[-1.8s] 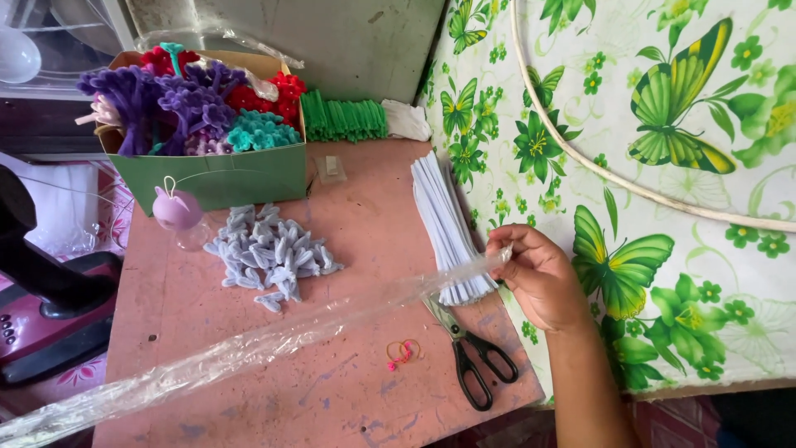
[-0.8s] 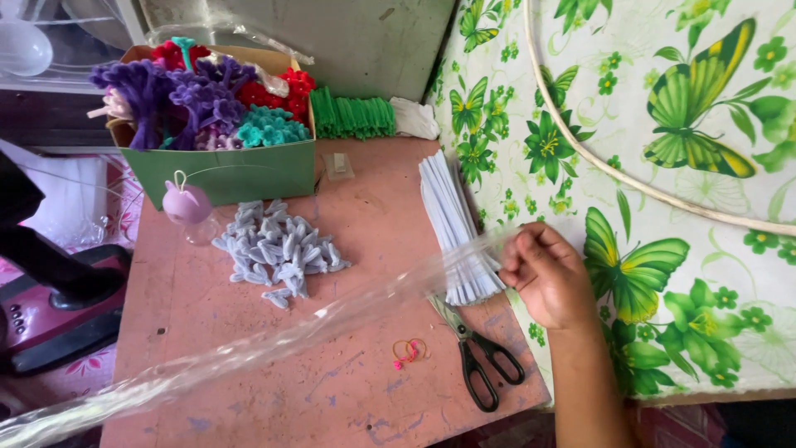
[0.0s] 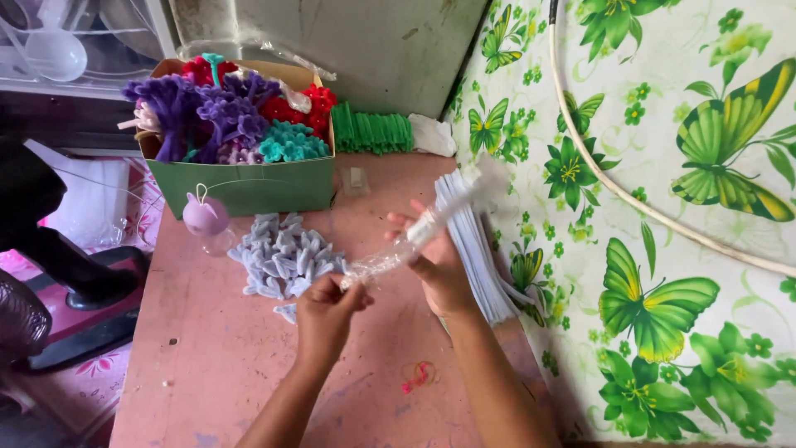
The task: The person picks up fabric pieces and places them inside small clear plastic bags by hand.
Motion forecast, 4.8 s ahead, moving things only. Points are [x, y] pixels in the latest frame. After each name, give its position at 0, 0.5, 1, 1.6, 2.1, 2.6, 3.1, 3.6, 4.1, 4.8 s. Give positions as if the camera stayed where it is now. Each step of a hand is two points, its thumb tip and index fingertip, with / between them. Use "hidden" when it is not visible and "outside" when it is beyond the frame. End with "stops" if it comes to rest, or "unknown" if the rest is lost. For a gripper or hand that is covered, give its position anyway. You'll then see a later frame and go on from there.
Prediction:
long clear plastic bag: [410, 243] [439, 243] [446, 301] [345, 336] [394, 306] [335, 154] [385, 194] [374, 190] [355, 212] [306, 214]
pale blue fuzzy fabric pieces: hidden hidden hidden hidden hidden hidden hidden [475, 274] [438, 282] [419, 268]
left hand: [363, 283]/[359, 293] [380, 294]/[385, 309] [387, 312]/[385, 288] [192, 433]/[208, 429] outside/[295, 443] [329, 225]/[315, 218] [379, 232]/[353, 260] [399, 256]/[410, 238] [412, 276]/[410, 291] [403, 248]/[402, 254]
right hand: [411, 258]/[412, 202] [408, 284]/[418, 287] [502, 318]/[499, 253] [476, 228]/[469, 216] [446, 181]/[459, 155] [359, 260]/[361, 248] [347, 287]/[349, 275] [463, 277]/[467, 249] [429, 272]/[428, 261] [433, 265]/[417, 250]

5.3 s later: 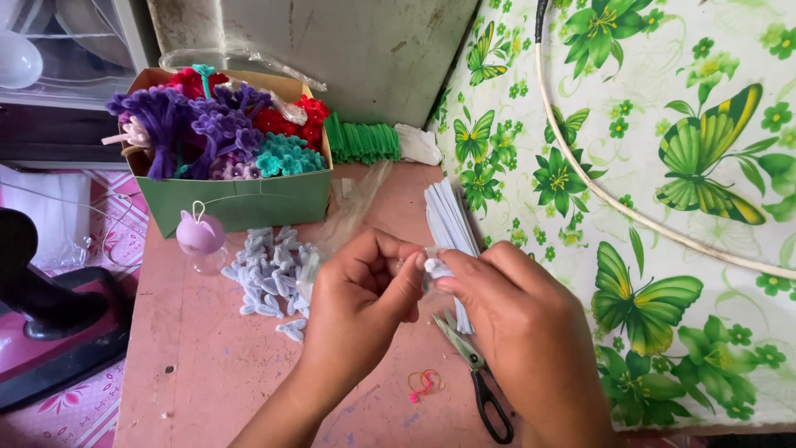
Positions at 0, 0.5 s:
right hand: [441, 281]/[440, 256] [425, 257]/[439, 275]

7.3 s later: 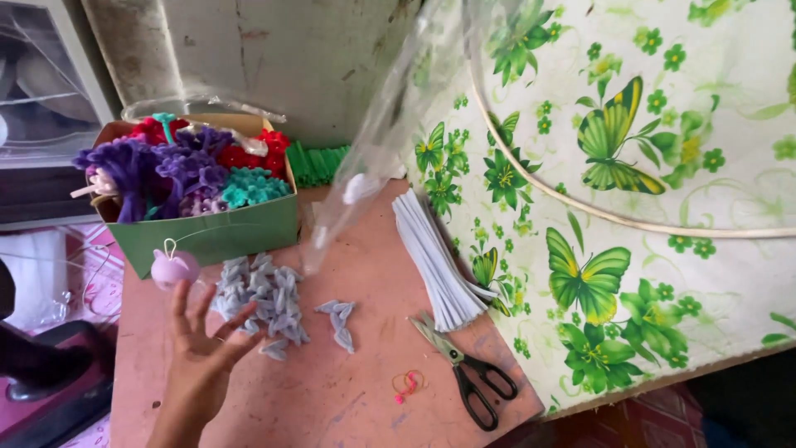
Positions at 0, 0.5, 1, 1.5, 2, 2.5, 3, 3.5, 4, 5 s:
long clear plastic bag: hidden hidden hidden [102, 375] [123, 348] [172, 301] [143, 317] [128, 318] [130, 325] [117, 331]
pale blue fuzzy fabric piece: hidden hidden hidden hidden hidden hidden [300, 304] [305, 297] [293, 288] [123, 334]
left hand: [245, 341]/[186, 281] [224, 321]/[200, 294] [60, 427]/outside [102, 372]/[92, 379] [102, 363]/[83, 348] [168, 322]/[162, 315] [129, 342]/[127, 336] [106, 350]/[109, 345] [115, 346]/[121, 334] [103, 352]/[114, 331]

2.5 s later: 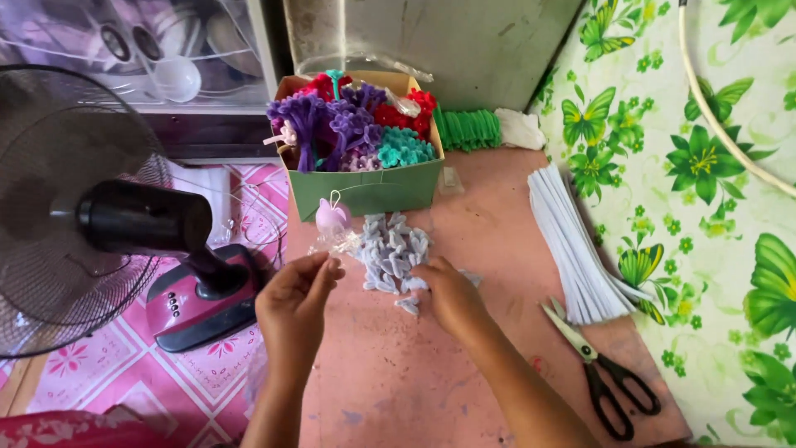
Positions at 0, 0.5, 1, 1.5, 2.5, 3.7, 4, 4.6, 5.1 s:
long clear plastic bag: [338, 246] [317, 257] [310, 256] [312, 263] [305, 267] [293, 284] [299, 284] [284, 282] [234, 275]
pale blue fuzzy fabric piece: hidden [434, 267] [436, 259] [429, 250] [310, 270] [296, 286] [302, 286] [286, 283] [244, 297]
left hand: [335, 264]/[329, 257] [307, 277]/[304, 271] [294, 280]/[298, 277] [301, 279]/[306, 270] [293, 282]/[302, 266] [286, 288]/[287, 267] [293, 290]/[296, 272] [266, 290]/[269, 271] [271, 301]/[159, 242]
right hand: [417, 292]/[413, 272] [444, 265]/[432, 257] [447, 264]/[444, 250] [441, 261]/[442, 248] [324, 275]/[315, 271] [300, 288]/[290, 276] [305, 285]/[308, 285] [304, 296]/[298, 285] [224, 280]/[248, 265]

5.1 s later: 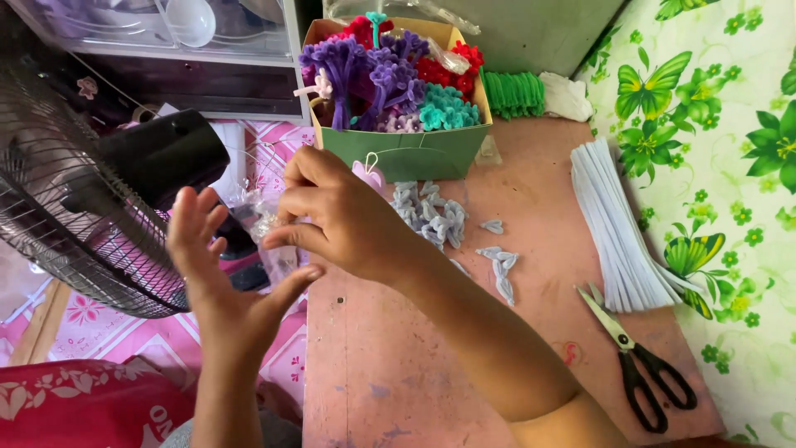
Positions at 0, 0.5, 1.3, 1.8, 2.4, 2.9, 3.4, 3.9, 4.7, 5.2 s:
long clear plastic bag: [271, 236] [280, 233] [293, 258] [288, 266] [293, 277] [293, 286] [310, 255] [252, 233] [302, 242] [331, 244]
pale blue fuzzy fabric piece: [489, 251] [489, 251] [489, 251] [489, 251] [489, 251] [489, 251] [489, 251] [492, 258] [462, 246] [407, 243]
left hand: [308, 268]/[186, 193] [313, 246]/[286, 266] [338, 263]/[307, 272] [330, 262]/[312, 258] [322, 270]/[286, 280] [323, 289]/[315, 261] [301, 270]/[294, 261] [243, 235]/[227, 235] [287, 240]/[293, 225] [320, 253]/[322, 239]
right hand: [261, 241]/[285, 227] [279, 247]/[301, 224] [316, 257]/[306, 245] [316, 251]/[291, 254] [320, 298]/[316, 291] [328, 270]/[335, 272] [340, 288]/[330, 250] [497, 297]/[495, 260] [472, 252]/[458, 236] [349, 235]/[321, 225]

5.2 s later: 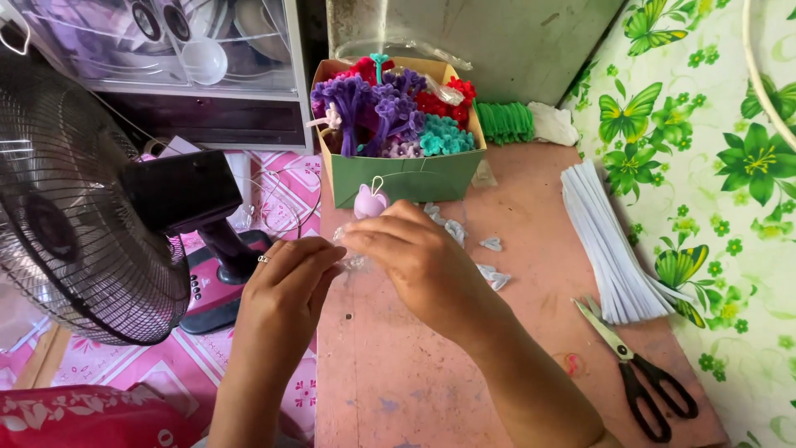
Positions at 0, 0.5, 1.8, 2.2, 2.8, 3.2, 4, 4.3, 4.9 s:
long clear plastic bag: [348, 255] [336, 251] [286, 247] [301, 253] [303, 260] [301, 247] [305, 245] [309, 246] [336, 236]
pale blue fuzzy fabric piece: [419, 254] [331, 245] hidden hidden hidden hidden hidden hidden hidden
pale blue fuzzy fabric piece: [495, 277] [495, 277] [467, 239] hidden hidden hidden hidden hidden hidden
pale blue fuzzy fabric piece: [491, 244] [491, 244] [491, 244] [491, 244] [491, 244] [475, 242] [457, 241] [447, 251] [414, 205]
left hand: [338, 264]/[340, 250] [337, 259]/[331, 251] [271, 232]/[269, 228] [299, 244]/[298, 235] [298, 243]/[299, 235] [296, 242]/[292, 233] [294, 239]/[291, 233] [308, 241]/[304, 240] [322, 243]/[321, 246]
right hand: [367, 243]/[343, 235] [341, 231]/[310, 211] [477, 232]/[462, 218] [326, 198]/[327, 209] [281, 222]/[296, 213] [387, 178]/[393, 175] [456, 250]/[454, 238] [451, 258]/[444, 243] [415, 219]/[408, 190]

